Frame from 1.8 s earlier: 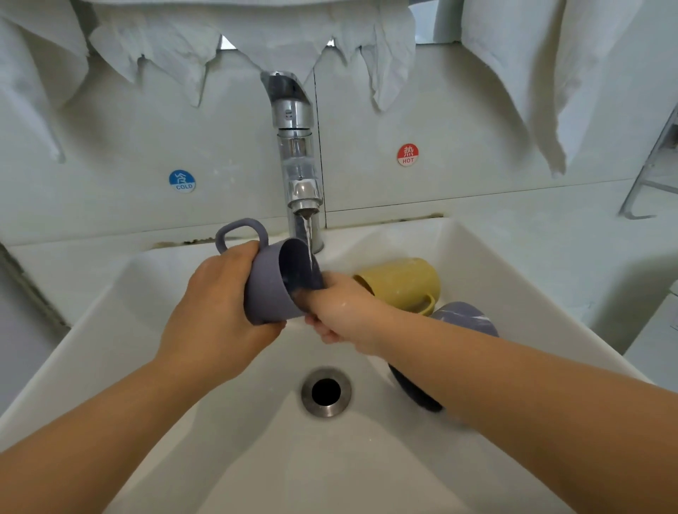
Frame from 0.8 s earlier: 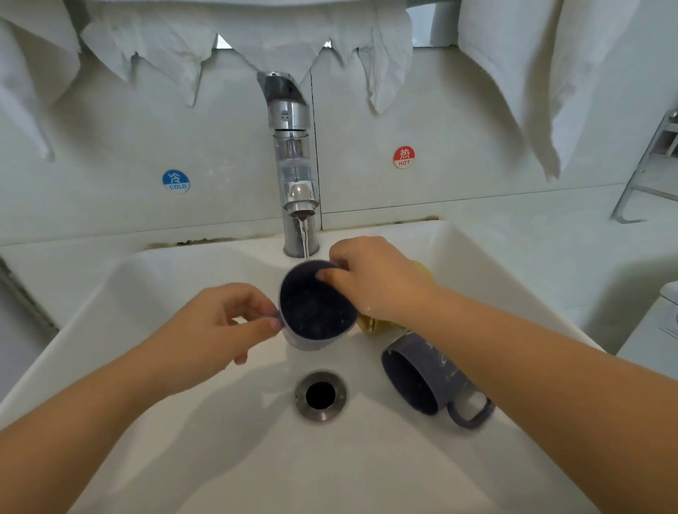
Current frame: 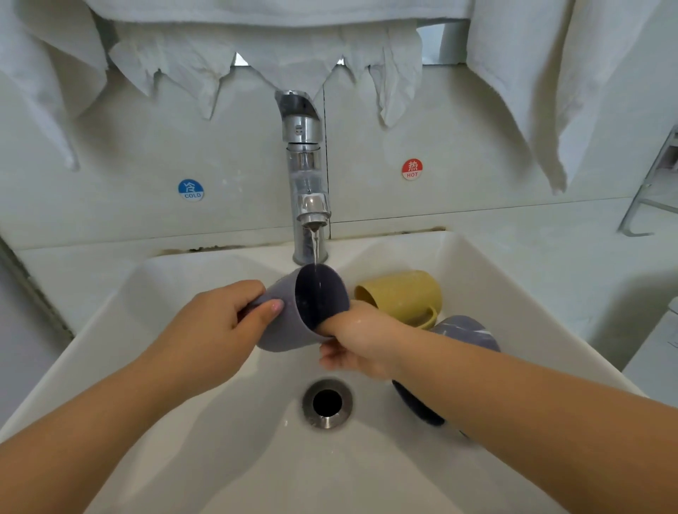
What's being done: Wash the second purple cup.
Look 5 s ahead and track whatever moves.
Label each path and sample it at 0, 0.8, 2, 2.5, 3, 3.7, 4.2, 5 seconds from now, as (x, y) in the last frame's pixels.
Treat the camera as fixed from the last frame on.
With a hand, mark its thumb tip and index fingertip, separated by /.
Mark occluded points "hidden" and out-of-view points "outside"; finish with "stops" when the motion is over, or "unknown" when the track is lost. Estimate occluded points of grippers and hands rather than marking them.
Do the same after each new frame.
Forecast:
purple mug: (300, 308) (287, 285) (316, 313) (321, 321) (293, 311) (323, 297) (304, 286) (309, 297)
left hand: (274, 296)/(250, 325) (274, 296)/(252, 325) (280, 299)/(253, 325) (290, 305)/(262, 343) (275, 335)/(260, 356) (308, 317)/(291, 340) (270, 276)/(261, 320) (265, 282)/(246, 315)
right hand: (310, 328)/(308, 322) (290, 313)/(291, 316) (354, 258)/(348, 279) (352, 266)/(350, 288) (354, 271)/(358, 294) (352, 252)/(353, 275) (321, 262)/(314, 271) (325, 247)/(320, 274)

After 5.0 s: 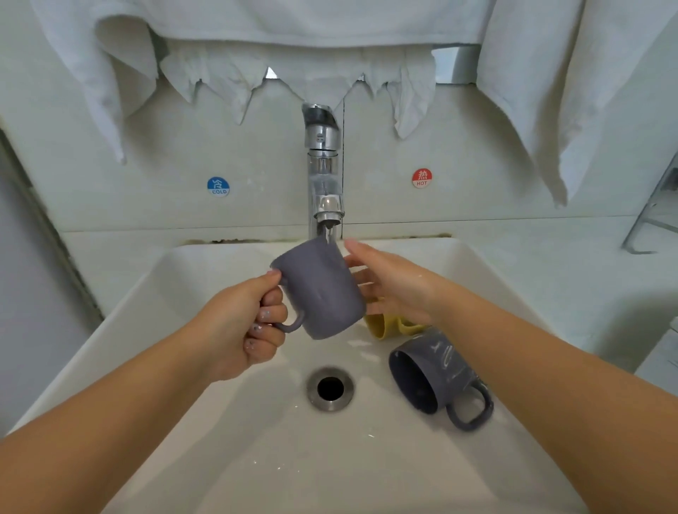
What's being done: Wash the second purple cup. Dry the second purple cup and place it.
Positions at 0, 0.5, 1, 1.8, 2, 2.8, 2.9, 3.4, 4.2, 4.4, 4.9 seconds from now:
purple mug: (320, 287) (310, 268) (296, 290) (307, 285) (316, 284) (329, 296) (326, 297) (295, 288) (269, 309) (272, 306) (374, 297)
chrome faucet lever: (320, 118) (320, 118) (320, 118) (320, 118) (320, 118) (320, 118) (320, 118) (320, 118) (320, 134) stops
left hand: (282, 272)/(264, 299) (272, 281)/(261, 300) (289, 262)/(298, 277) (302, 262)/(285, 267) (320, 281)/(304, 244) (266, 252)/(277, 283) (296, 262)/(295, 295) (305, 303)/(280, 272) (221, 305)/(275, 280) (219, 313)/(274, 285) (401, 306)/(357, 277)
right hand: (338, 244)/(331, 269) (330, 243)/(320, 264) (306, 241)/(304, 257) (325, 255)/(307, 274) (313, 264)/(318, 272) (309, 290)/(331, 274) (307, 285)/(325, 274) (317, 250)/(349, 250) (336, 175)/(318, 115) (349, 213)/(338, 139) (406, 231)/(389, 270)

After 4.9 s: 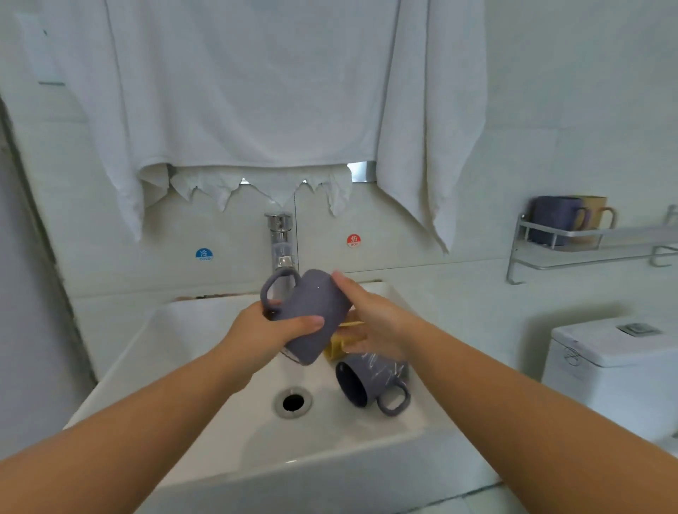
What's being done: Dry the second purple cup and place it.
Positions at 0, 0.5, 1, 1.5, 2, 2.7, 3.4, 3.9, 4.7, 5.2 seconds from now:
purple mug: (312, 315) (455, 224) (584, 59) outside outside outside outside outside outside outside
left hand: (326, 316)/(303, 305) (422, 196)/(426, 206) (540, 50)/(546, 52) outside outside outside outside outside outside outside
right hand: (328, 274)/(325, 301) (445, 202)/(462, 191) (576, 29)/(592, 24) outside outside outside outside outside outside outside

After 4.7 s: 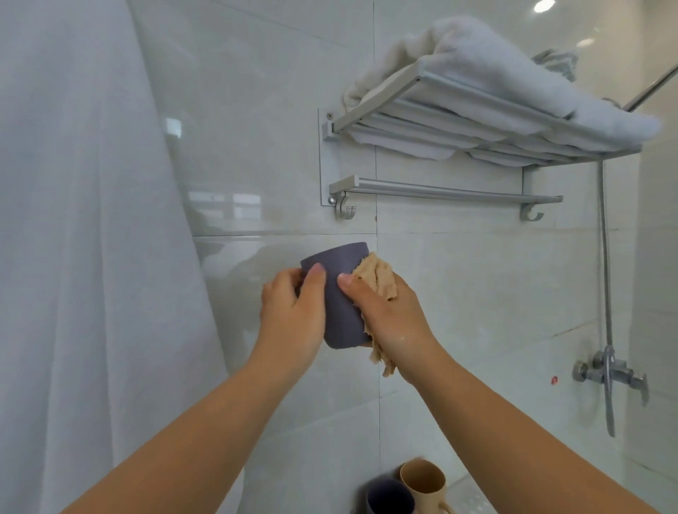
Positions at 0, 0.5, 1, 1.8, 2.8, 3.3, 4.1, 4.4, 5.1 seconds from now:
purple mug: (339, 296) (315, 301) (316, 285) (336, 294) (333, 298) (316, 290) (298, 268) (316, 248) (330, 252)
tan cloth: (378, 291) (339, 262) (346, 306) (373, 307) (378, 291) (350, 264) (327, 304) (338, 322) (362, 314)
left hand: (318, 259)/(320, 279) (339, 231)/(348, 248) (300, 228)/(320, 246) (306, 236)/(322, 265) (354, 274)/(338, 267) (332, 257)/(329, 262) (329, 259)/(289, 260) (331, 237)/(288, 233) (350, 242)/(299, 219)
right hand: (342, 272)/(344, 271) (328, 277)/(339, 215) (345, 257)/(318, 271) (369, 265)/(351, 292) (384, 238)/(368, 273) (337, 255)/(331, 252) (333, 255)/(329, 256) (362, 269)/(324, 268) (393, 251)/(351, 252)

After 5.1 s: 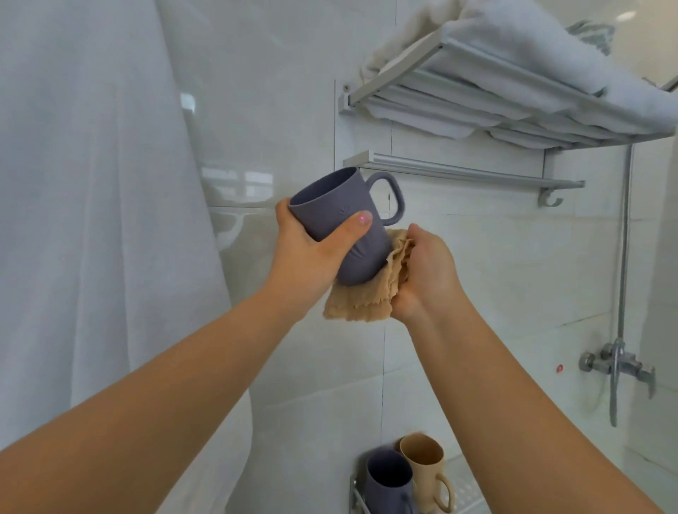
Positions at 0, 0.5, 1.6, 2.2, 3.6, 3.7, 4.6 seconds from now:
purple mug: (342, 225) (337, 251) (341, 310) (353, 309) (337, 315) (339, 313) (332, 325)
tan cloth: (371, 288) (369, 322) (364, 344) (375, 340) (373, 346) (369, 346) (384, 349)
left hand: (363, 215)/(312, 191) (365, 267)/(317, 209) (365, 336)/(363, 271) (371, 330)/(360, 267) (346, 347)/(343, 288) (343, 338)/(335, 270) (339, 357)/(348, 315)
right hand: (405, 227)/(363, 227) (385, 272)/(365, 282) (345, 321)/(343, 320) (345, 313)/(342, 314) (334, 306)/(330, 320) (338, 309)/(326, 307) (351, 338)/(349, 345)

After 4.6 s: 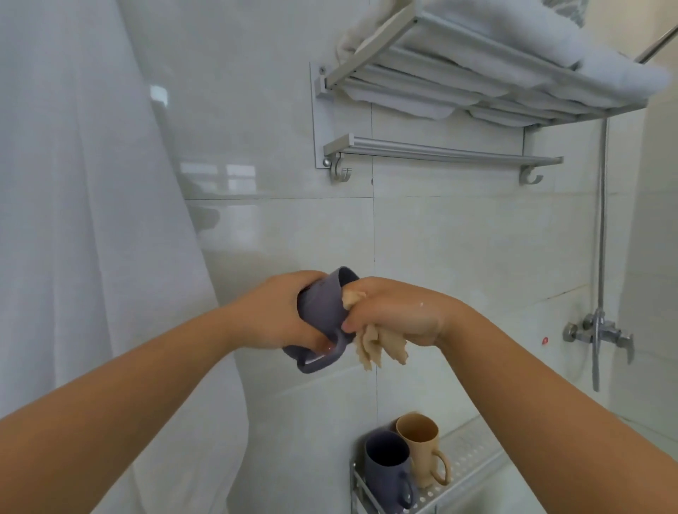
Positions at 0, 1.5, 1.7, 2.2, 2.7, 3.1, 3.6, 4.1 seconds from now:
purple mug: (321, 314) (307, 323) (304, 320) (302, 340) (308, 297) (319, 328) (436, 356) (463, 405)
tan cloth: (374, 334) (338, 348) (336, 368) (349, 295) (356, 314) (408, 297) (487, 373) (495, 425)
left hand: (330, 345)/(337, 302) (311, 347)/(324, 290) (304, 360)/(319, 311) (283, 367)/(326, 328) (310, 341)/(322, 288) (337, 355)/(324, 305) (455, 363)/(427, 338) (471, 418)/(444, 391)
right hand: (340, 325)/(339, 332) (310, 321)/(284, 312) (304, 364)/(319, 364) (349, 355)/(343, 350) (339, 316)/(332, 311) (408, 235)/(391, 265) (450, 325)/(453, 340) (475, 390)/(478, 398)

